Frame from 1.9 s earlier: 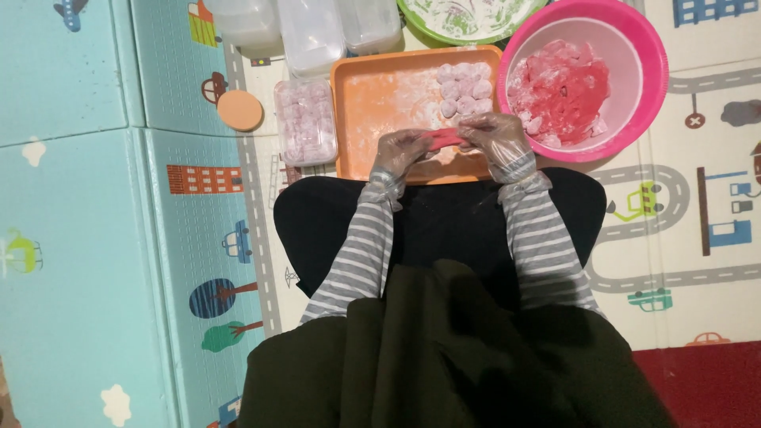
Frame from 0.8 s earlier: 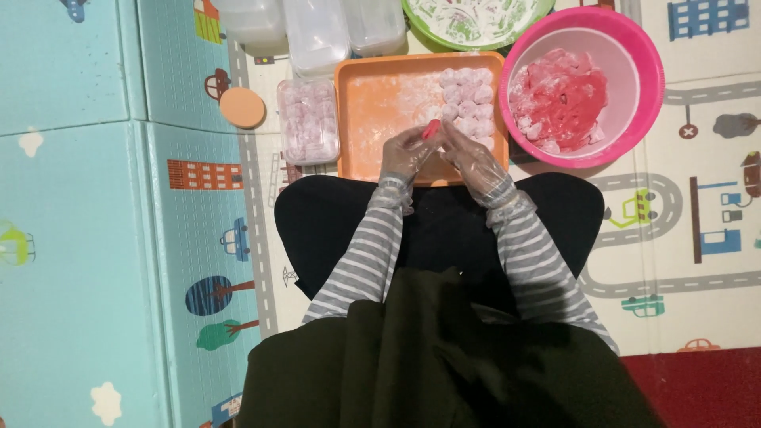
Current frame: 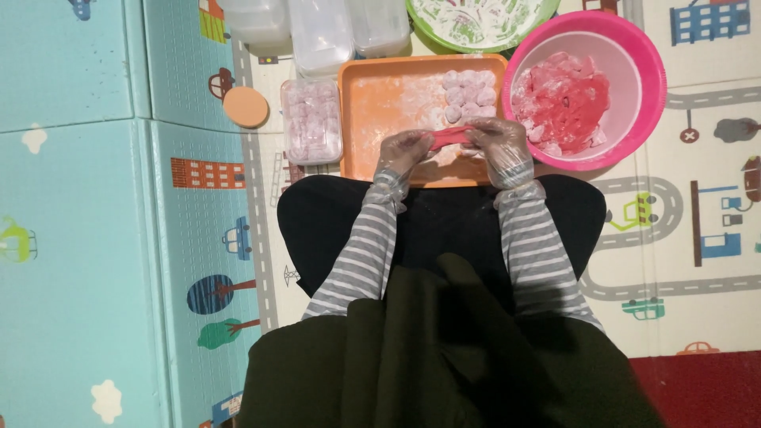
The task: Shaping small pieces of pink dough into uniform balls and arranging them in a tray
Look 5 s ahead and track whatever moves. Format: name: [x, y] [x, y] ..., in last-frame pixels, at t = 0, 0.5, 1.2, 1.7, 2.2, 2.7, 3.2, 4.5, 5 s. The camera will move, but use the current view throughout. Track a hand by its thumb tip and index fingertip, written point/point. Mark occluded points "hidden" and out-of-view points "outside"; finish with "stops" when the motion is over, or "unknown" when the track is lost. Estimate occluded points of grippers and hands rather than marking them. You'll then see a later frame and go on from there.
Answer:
right hand: [459, 132]/[463, 118] [474, 127]/[481, 112] [469, 136]/[479, 109] [443, 151]/[452, 124] [471, 134]/[479, 117] [485, 126]/[490, 111] [462, 141]/[452, 116] [475, 134]/[476, 118] [472, 132]/[469, 119]

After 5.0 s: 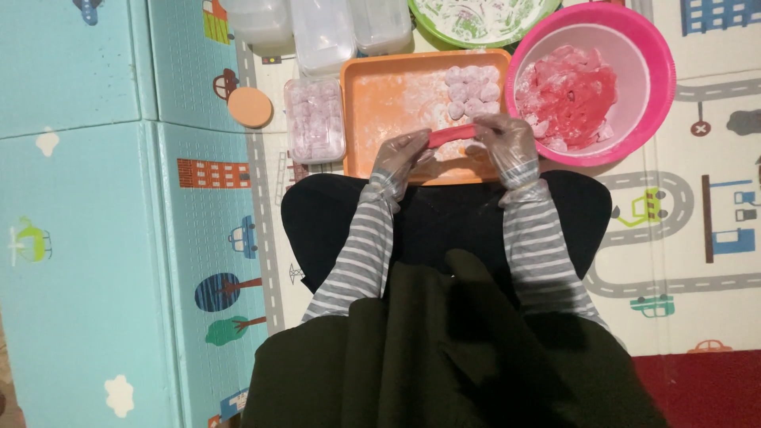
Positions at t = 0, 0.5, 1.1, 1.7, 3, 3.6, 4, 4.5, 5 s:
left hand: [427, 135]/[426, 133] [436, 133]/[429, 129] [434, 137]/[429, 131] [422, 136]/[418, 130] [441, 143]/[437, 131] [430, 136]/[425, 132] [432, 136]/[429, 132] [445, 134]/[438, 127] [450, 143]/[440, 130]
right hand: [474, 131]/[470, 117] [453, 148]/[452, 116] [457, 137]/[461, 121] [481, 128]/[487, 111] [438, 141]/[444, 124] [471, 129]/[478, 117] [481, 127]/[490, 114] [456, 150]/[455, 118] [439, 147]/[446, 126]

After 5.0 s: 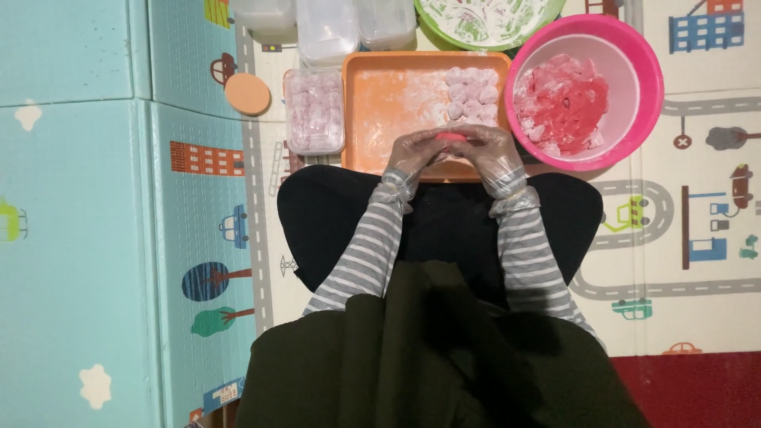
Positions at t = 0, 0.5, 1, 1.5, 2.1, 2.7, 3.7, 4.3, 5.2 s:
small piece of pink dough: [451, 138] [459, 136] [449, 134] [436, 140] [436, 147] [435, 154] [425, 165] [438, 153] [432, 141]
left hand: [453, 141]/[443, 127] [442, 137]/[437, 130] [434, 131]/[443, 130] [404, 119]/[439, 126] [376, 131]/[437, 117] [372, 136]/[441, 114] [371, 132]/[438, 113] [373, 138]/[442, 116] [367, 127]/[438, 107]
right hand: [443, 143]/[450, 122] [482, 131]/[490, 116] [464, 135]/[458, 117] [448, 135]/[448, 116] [406, 189]/[414, 154] [421, 184]/[438, 130] [414, 232]/[422, 171] [429, 192]/[444, 133] [422, 182]/[439, 123]

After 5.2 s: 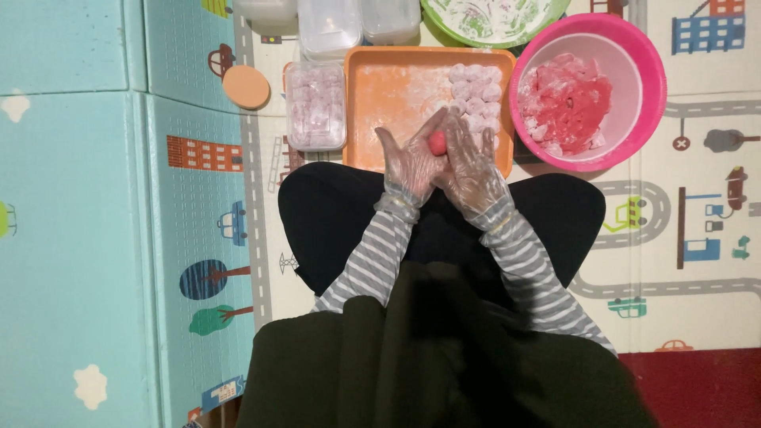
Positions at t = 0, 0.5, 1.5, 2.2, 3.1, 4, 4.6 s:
right hand: [428, 184]/[445, 124] [436, 199]/[446, 146] [420, 219]/[432, 156] [430, 179]/[448, 118] [407, 177]/[422, 125] [404, 219]/[410, 155] [454, 183]/[461, 135]

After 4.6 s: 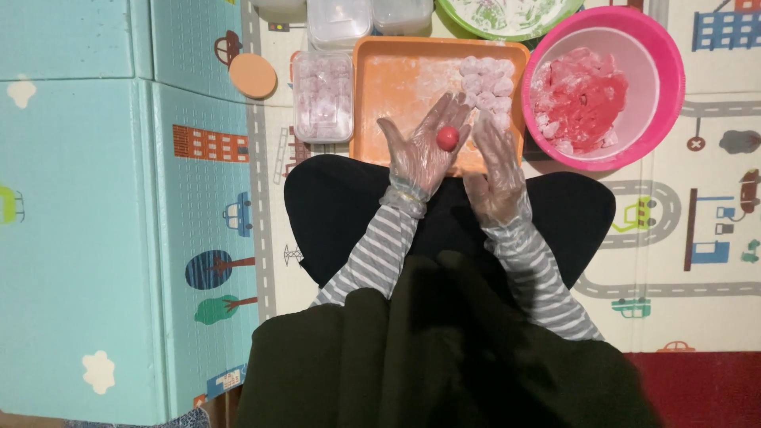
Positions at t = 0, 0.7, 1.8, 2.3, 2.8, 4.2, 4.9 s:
small piece of pink dough: [447, 138] [432, 160] [440, 154] [449, 140] hidden [450, 142] [455, 139]
left hand: [375, 119]/[448, 95] [383, 121]/[457, 99] [390, 123]/[457, 96] [379, 121]/[453, 95] [390, 122]/[461, 99] [376, 129]/[450, 98] [395, 127]/[463, 108]
right hand: [461, 181]/[470, 132] [417, 231]/[431, 167] [420, 218]/[430, 157] [442, 188]/[460, 124] [421, 209]/[430, 144] [442, 179]/[459, 120] [412, 203]/[420, 141]

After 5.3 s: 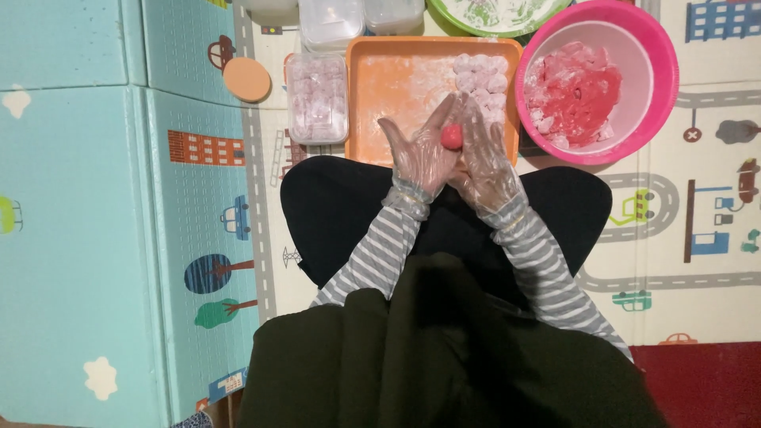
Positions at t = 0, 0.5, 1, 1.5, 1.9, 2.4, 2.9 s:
small piece of pink dough: [452, 137] [450, 136] [449, 135] [429, 156] [443, 135] [487, 107] [488, 70]
left hand: [374, 124]/[454, 96] [386, 122]/[458, 103] [378, 122]/[448, 96] [387, 123]/[452, 101] [385, 125]/[453, 106] [462, 112]/[453, 91] [494, 79]/[489, 57]
right hand: [445, 180]/[462, 118] [411, 229]/[416, 165] [440, 179]/[458, 117] [413, 223]/[418, 164] [430, 163]/[446, 116] [490, 109]/[488, 96] [507, 64]/[488, 63]

